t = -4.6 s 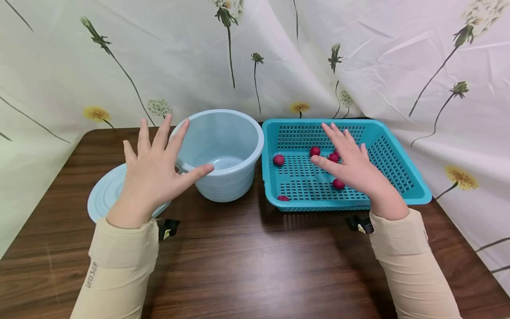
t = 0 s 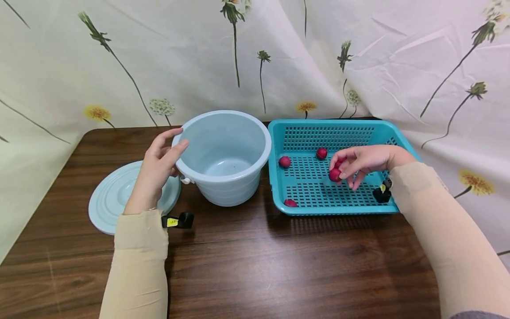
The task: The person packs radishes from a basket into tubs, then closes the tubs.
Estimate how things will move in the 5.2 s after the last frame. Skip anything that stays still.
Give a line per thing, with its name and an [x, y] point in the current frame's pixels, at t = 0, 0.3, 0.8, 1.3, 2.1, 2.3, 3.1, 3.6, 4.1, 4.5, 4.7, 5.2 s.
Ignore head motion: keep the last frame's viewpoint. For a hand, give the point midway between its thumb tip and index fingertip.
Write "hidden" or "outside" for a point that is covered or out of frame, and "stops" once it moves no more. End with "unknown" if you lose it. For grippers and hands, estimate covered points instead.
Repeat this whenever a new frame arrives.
red radish: [335, 175] [330, 167] [317, 147] [309, 132] [289, 131] [284, 130] [259, 130] [251, 133] [251, 136] [221, 171] [221, 171] hidden
right hand: [326, 174] [322, 165] [308, 147] [300, 131] [280, 129] [275, 129] [251, 126] [243, 129] [242, 132] [244, 134] [247, 133] [263, 128]

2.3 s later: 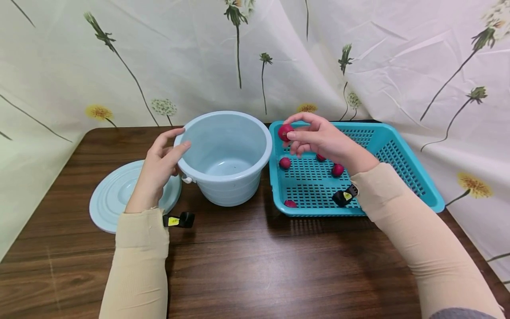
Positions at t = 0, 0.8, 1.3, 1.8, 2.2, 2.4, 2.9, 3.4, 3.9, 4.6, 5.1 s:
red radish: [285, 132] [261, 131] [253, 135] [253, 137] [223, 172] [223, 172] hidden hidden hidden hidden hidden
right hand: [276, 130] [253, 127] [245, 130] [244, 133] [246, 135] [248, 134] [265, 129] [275, 129] [279, 139] [277, 154] [276, 161]

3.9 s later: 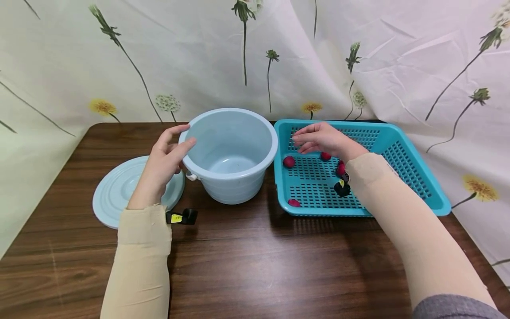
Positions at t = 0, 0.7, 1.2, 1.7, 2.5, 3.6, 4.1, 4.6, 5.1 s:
red radish: [289, 162] [289, 162] [289, 162] [289, 162] [290, 160] [296, 141] [300, 122] [290, 115] [272, 122]
right hand: [284, 137] [281, 152] [279, 159] [277, 164] [278, 162] [282, 142] [284, 123] [275, 116] [257, 123]

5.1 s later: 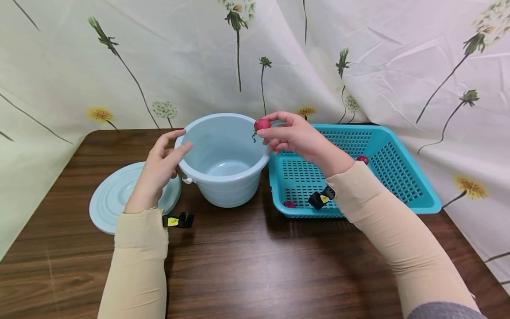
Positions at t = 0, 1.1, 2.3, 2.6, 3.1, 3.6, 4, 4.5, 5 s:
red radish: [262, 126] [248, 167] stops
right hand: [250, 127] [243, 134] [277, 126] [295, 125] [313, 130] [321, 138] [326, 150] [326, 163] [328, 172]

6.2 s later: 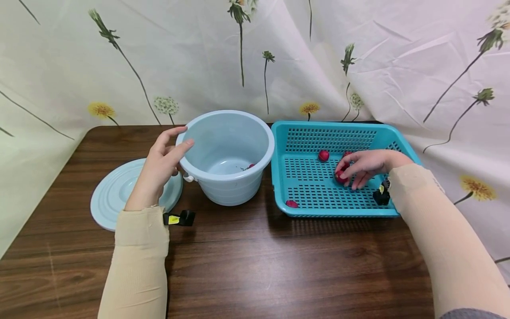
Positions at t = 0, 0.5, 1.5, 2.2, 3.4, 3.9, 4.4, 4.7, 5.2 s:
red radish: [340, 177] [337, 167] [309, 153] [293, 143] [267, 140] [264, 142] [262, 142] [254, 149] [241, 161]
right hand: [328, 175] [325, 165] [299, 153] [283, 141] [258, 138] [253, 139] [253, 138] [255, 139] [264, 132]

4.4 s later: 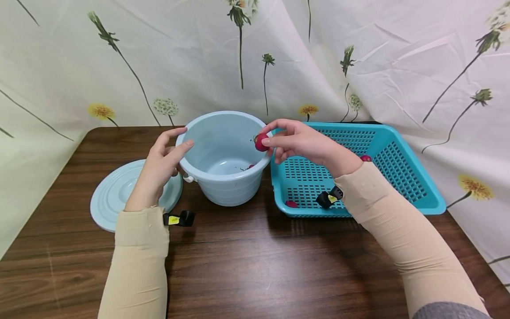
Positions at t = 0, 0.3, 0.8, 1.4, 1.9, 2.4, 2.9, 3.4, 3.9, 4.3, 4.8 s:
red radish: [262, 142] [254, 149] [242, 161] stops
red radish: [322, 156] [322, 156] [322, 156] [322, 156] [322, 156] [322, 156] [322, 156] [322, 156] [321, 159] [320, 159] [319, 140]
right hand: [253, 138] [255, 139] [263, 132] [285, 127] [301, 130] [310, 138] [313, 146] [312, 152] [310, 155] [306, 157] [308, 139]

